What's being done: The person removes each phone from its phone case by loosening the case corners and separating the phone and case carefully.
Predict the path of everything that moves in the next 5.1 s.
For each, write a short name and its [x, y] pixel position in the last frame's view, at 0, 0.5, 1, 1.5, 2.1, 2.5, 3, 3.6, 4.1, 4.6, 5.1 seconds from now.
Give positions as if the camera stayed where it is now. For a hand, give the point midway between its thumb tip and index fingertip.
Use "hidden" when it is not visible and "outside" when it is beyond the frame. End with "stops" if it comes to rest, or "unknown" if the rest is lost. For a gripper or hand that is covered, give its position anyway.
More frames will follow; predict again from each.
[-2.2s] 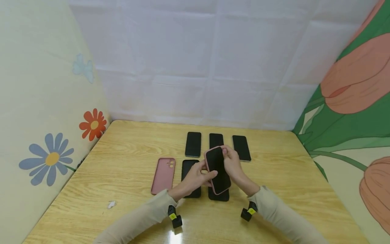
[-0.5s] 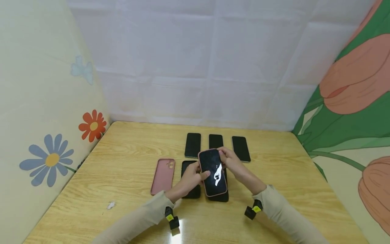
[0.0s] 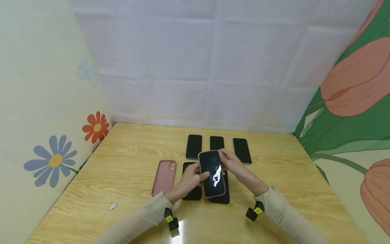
black smartphone: [212, 174] [210, 173] [206, 167] [205, 164] [207, 165] [206, 167] [205, 166] [204, 166] [204, 169] stops
pink phone case: [212, 174] [210, 173] [206, 167] [205, 164] [207, 166] [206, 167] [205, 166] [204, 166] [204, 169] stops
left hand: [211, 172] [209, 169] [205, 164] [205, 161] [206, 162] [205, 165] stops
right hand: [219, 155] [217, 155] [216, 162] [216, 165] [218, 166] [217, 167] stops

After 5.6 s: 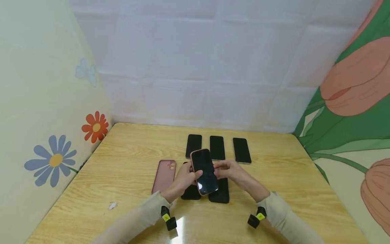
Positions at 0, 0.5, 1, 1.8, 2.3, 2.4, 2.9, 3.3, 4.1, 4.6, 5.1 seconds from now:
black smartphone: [205, 172] [205, 171] [205, 169] [206, 170] [212, 169] [214, 167] [219, 164] [230, 155] [253, 149] [260, 150] [266, 151]
right hand: [216, 171] [215, 171] [213, 172] [215, 169] [221, 167] [223, 166] [229, 163] [240, 154] [264, 148] unknown

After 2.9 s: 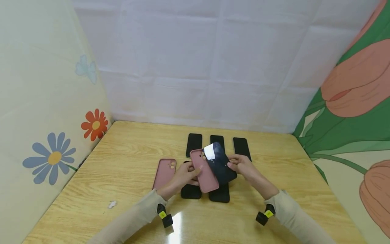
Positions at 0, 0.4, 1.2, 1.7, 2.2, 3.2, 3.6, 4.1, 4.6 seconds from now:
black smartphone: [220, 163] [231, 155] [254, 149] [260, 150] [266, 151] [264, 153] stops
pink phone case: [205, 171] [206, 172] [207, 173] [207, 173] [208, 173] [209, 175] [209, 175] [210, 176] [212, 176]
left hand: [204, 168] [204, 170] [205, 171] [205, 171] [206, 171] [207, 171] [207, 171] [208, 172] [210, 174]
right hand: [230, 162] [241, 154] [264, 148] unknown

